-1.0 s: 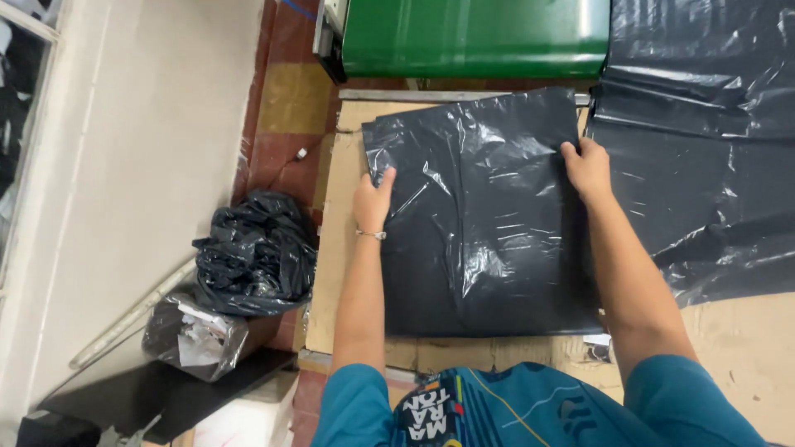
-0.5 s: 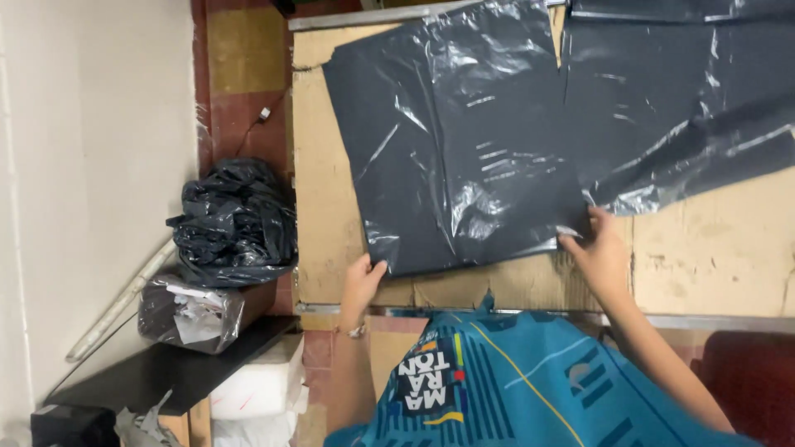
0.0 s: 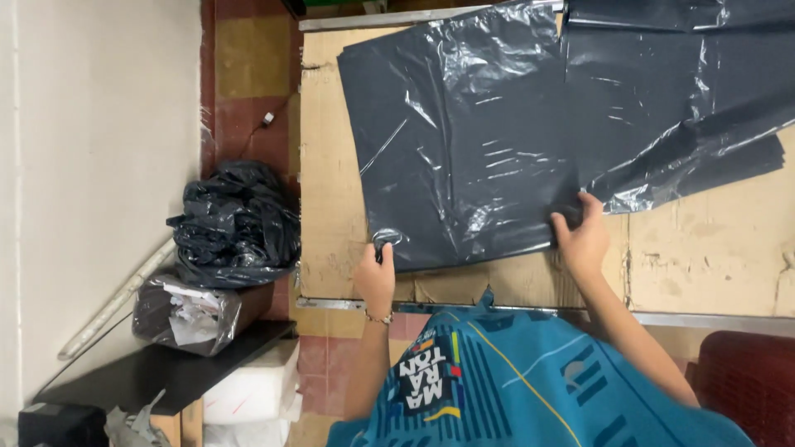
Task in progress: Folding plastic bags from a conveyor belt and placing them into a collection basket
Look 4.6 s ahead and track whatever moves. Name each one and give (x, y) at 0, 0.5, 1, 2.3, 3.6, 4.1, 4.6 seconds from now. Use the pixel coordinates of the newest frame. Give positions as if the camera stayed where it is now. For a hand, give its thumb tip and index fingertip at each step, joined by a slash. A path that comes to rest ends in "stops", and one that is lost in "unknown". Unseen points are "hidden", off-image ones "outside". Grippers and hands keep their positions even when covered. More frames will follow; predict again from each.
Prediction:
black plastic bag: (460, 140) (469, 141) (470, 186) (479, 236) (414, 215) stops
black plastic bag: (681, 87) (681, 87) (681, 87) (681, 87) (682, 63) (725, 129) outside
left hand: (387, 247)/(381, 261) (426, 217)/(402, 199) (376, 160)/(418, 148) (412, 207)/(429, 231) (602, 229)/(600, 177) (558, 243)/(584, 227) outside
right hand: (553, 220)/(582, 198) (521, 69)/(523, 22) (527, 132)/(529, 122) (508, 276)/(496, 275) (779, 123)/(780, 111) outside unknown

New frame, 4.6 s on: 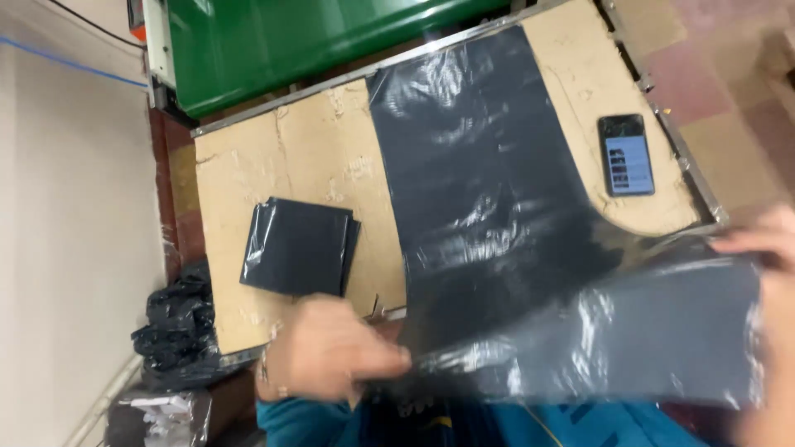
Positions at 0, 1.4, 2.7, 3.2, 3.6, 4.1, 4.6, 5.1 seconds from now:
black plastic bag: (515, 236) (473, 174) (528, 205) (536, 209) (581, 205) (476, 222) (307, 232) (310, 243)
left hand: (378, 343)/(401, 346) (387, 136)/(430, 138) (474, 164)/(477, 198) (487, 184)/(476, 172) (467, 203)/(471, 195) (249, 244)/(244, 244) (234, 260)/(229, 261) (248, 267)/(227, 257)

